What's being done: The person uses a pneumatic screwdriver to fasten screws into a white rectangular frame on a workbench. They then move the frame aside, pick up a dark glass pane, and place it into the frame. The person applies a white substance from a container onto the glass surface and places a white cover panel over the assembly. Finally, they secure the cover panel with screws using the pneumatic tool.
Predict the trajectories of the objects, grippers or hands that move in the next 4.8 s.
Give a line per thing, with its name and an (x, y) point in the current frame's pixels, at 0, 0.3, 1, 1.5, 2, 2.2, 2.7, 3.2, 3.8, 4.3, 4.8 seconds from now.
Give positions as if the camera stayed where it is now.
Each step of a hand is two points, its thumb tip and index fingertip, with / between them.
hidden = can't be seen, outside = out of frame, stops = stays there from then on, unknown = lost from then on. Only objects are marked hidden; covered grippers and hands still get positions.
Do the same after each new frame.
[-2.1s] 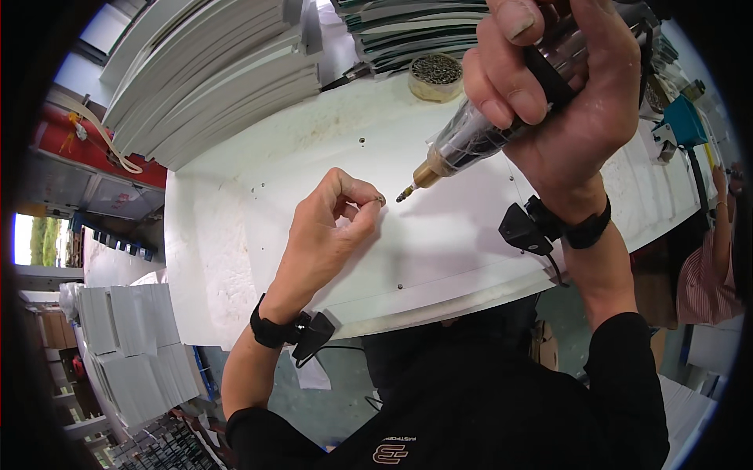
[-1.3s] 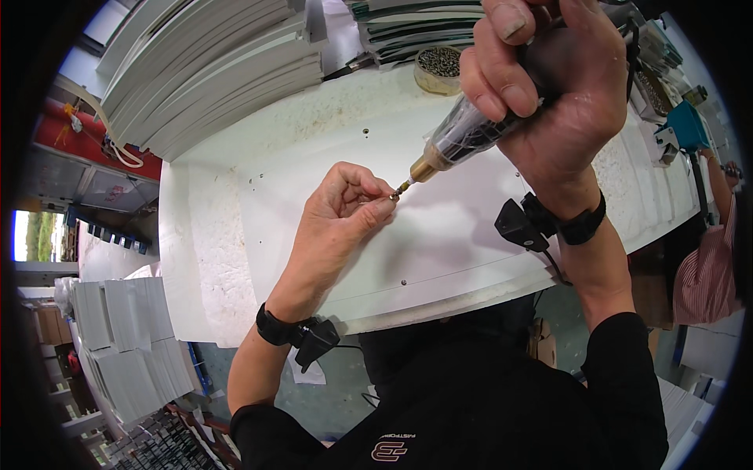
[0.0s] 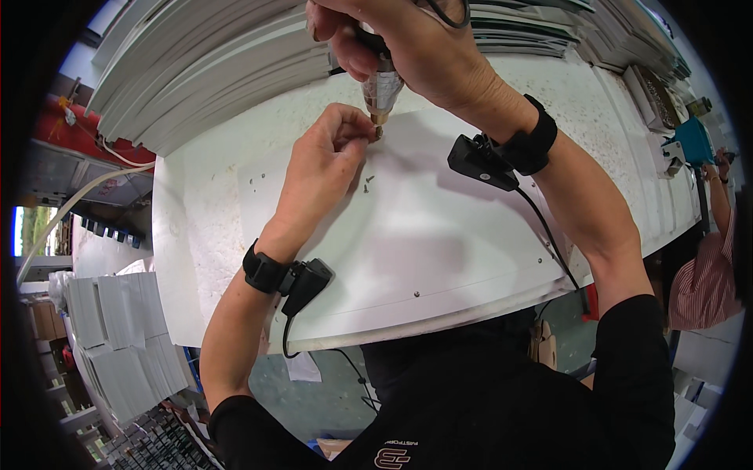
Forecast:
pneumatic screwdriver: (381, 65) (381, 67) (378, 76) (401, 71) (503, 108) (524, 135) (434, 302) (270, 422) (248, 383) (196, 378) (191, 362)
small metal screw: (366, 188) (366, 188) (366, 188) (366, 188) (332, 243) (319, 266) (290, 318) (303, 332) (296, 330) (280, 293) (218, 412)
left hand: (357, 146)/(366, 132) (365, 141)/(368, 130) (353, 185)/(367, 145) (353, 176)/(357, 160) (355, 172)/(349, 170) (352, 171)/(348, 166) (283, 318)/(276, 314) (298, 338)/(285, 331) (294, 335)/(276, 326) (276, 306)/(266, 294) (280, 318)/(276, 309)
right hand: outside/(318, 5) outside/(317, 18) (298, 18)/(333, 46) outside/(327, 18) outside/(443, 15) outside/(486, 39) unknown

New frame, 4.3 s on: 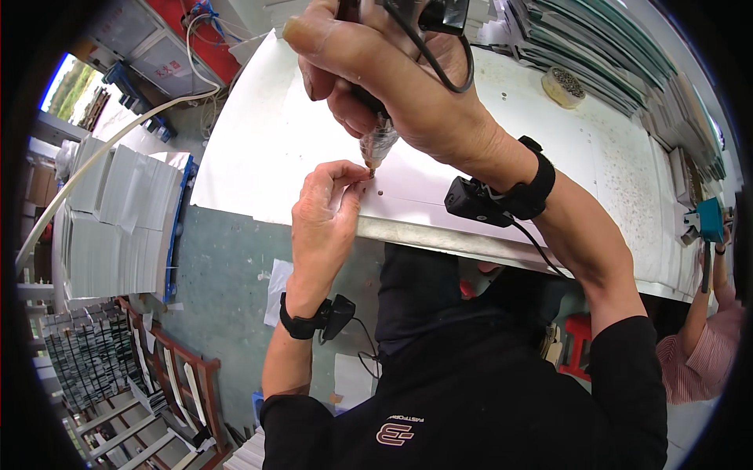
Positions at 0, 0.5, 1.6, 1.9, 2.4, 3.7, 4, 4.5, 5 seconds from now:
pneumatic screwdriver: (386, 106) (364, 104) (635, 107) (638, 110) (632, 116) (599, 113) (595, 107) (485, 43) (398, 36)
small metal screw: (480, 127) (480, 127) (480, 127) (472, 127) (464, 125) (444, 185) (435, 188) (384, 149) (375, 131)
left hand: (356, 188)/(357, 170) (358, 200)/(363, 186) (474, 128)/(486, 122) (472, 126)/(479, 122) (466, 124)/(473, 118) (453, 184)/(442, 170) (446, 186)/(435, 172) (385, 150)/(375, 136) (364, 130)/(368, 116)
right hand: (290, 31)/(306, 64) (278, 55)/(293, 85) (660, 53)/(625, 76) (658, 63)/(629, 83) (651, 60)/(631, 79) (657, 52)/(628, 48) (661, 43)/(631, 42) unknown

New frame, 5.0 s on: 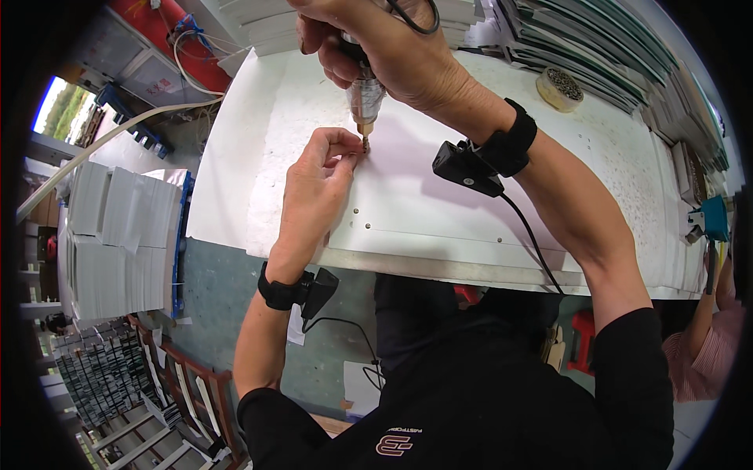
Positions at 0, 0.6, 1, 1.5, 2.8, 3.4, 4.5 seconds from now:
pneumatic screwdriver: (366, 68) (338, 82) (517, 40) (687, 111) (693, 113) (685, 113) (542, 5)
small metal screw: hidden hidden hidden hidden hidden (498, 113) (407, 123)
left hand: (350, 154)/(353, 139) (337, 156)/(343, 136) (349, 159)/(352, 139) (553, 82)/(546, 75) (557, 89)/(551, 83) (545, 105)/(540, 98) (413, 115)/(410, 104)
right hand: outside/(319, 34) (271, 59)/(296, 85) outside unknown

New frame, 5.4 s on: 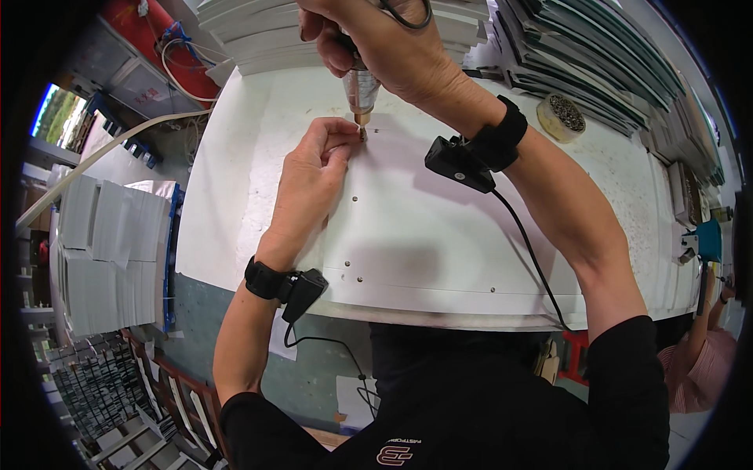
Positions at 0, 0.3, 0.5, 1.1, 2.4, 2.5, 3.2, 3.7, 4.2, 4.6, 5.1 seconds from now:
pneumatic screwdriver: (360, 61) (346, 67) (343, 77) (255, 42) (381, 109) (381, 109) hidden hidden hidden hidden hidden
white framed mirror panel: (488, 211) (488, 211) (488, 211) (488, 211) (553, 274) (565, 295) (592, 421) (580, 448) outside outside outside
left hand: (345, 148)/(351, 131) (326, 143)/(330, 117) (326, 144)/(329, 118) (329, 144)/(336, 131) (435, 205)/(442, 168) (461, 214)/(472, 176) (624, 358)/(622, 326) (637, 370)/(627, 367) (586, 450)/(575, 446) outside outside
right hand: outside/(309, 25) (287, 1)/(314, 49) (286, 23)/(317, 62) (236, 89)/(252, 64) (598, 328)/(628, 316) (606, 343)/(628, 338) (573, 455)/(576, 436) outside outside outside outside

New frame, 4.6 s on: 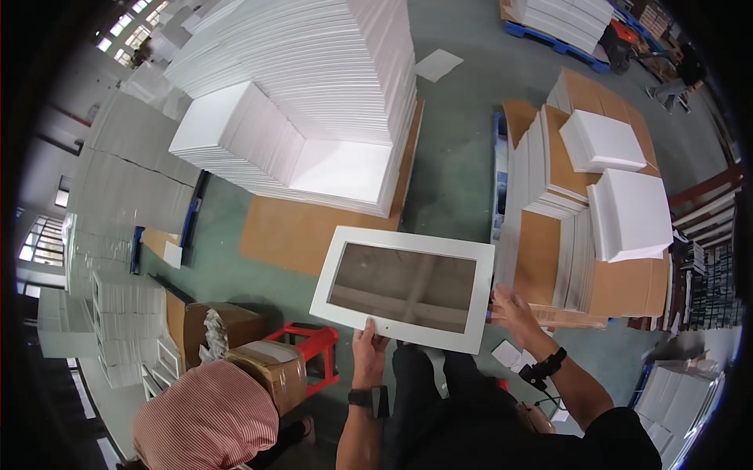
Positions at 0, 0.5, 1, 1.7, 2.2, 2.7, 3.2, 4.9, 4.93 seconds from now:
white framed mirror panel: (404, 288) (353, 195) (335, 167) (336, 167) (337, 161) (368, 145) stops
small white sheet: (609, 139) (609, 139) (609, 139) (609, 139) (609, 139) (609, 139) (609, 139) (339, 175) (338, 175)
left hand: (369, 320)/(372, 317) (332, 223)/(335, 223) (319, 197)/(323, 199) (326, 199)/(327, 202) (319, 193)/(325, 195) (348, 191)/(350, 188) (574, 114)/(566, 103) (345, 192)/(349, 199) (345, 192)/(349, 199)
right hand: (498, 294)/(493, 289) (419, 200)/(419, 214) (388, 168)/(386, 183) (380, 177)/(393, 188) (379, 187)/(392, 191) (423, 197)/(428, 201) (598, 167)/(606, 173) (464, 247)/(462, 235) (463, 247)/(461, 236)

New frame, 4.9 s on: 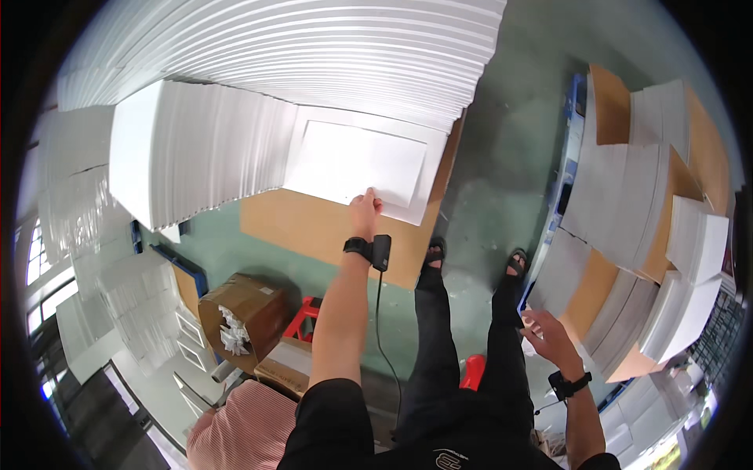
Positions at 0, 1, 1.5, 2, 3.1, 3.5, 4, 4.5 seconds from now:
large white sheet: (694, 314) (694, 314) (694, 314) (699, 322) (448, 231) (359, 167) (361, 156) (360, 158)
left hand: (371, 188)/(376, 198) (422, 194)/(412, 170) (689, 305)/(698, 287) (693, 304)/(699, 289) (428, 275)/(430, 280) (362, 206)/(368, 211) (362, 193)/(351, 201) (355, 190)/(343, 196)
right hand: (524, 333)/(526, 315) (565, 324)/(570, 311) (656, 363)/(660, 362) (653, 360)/(657, 356) (593, 322)/(598, 303) (536, 300)/(537, 277) (517, 297)/(518, 272) (519, 306)/(520, 284)

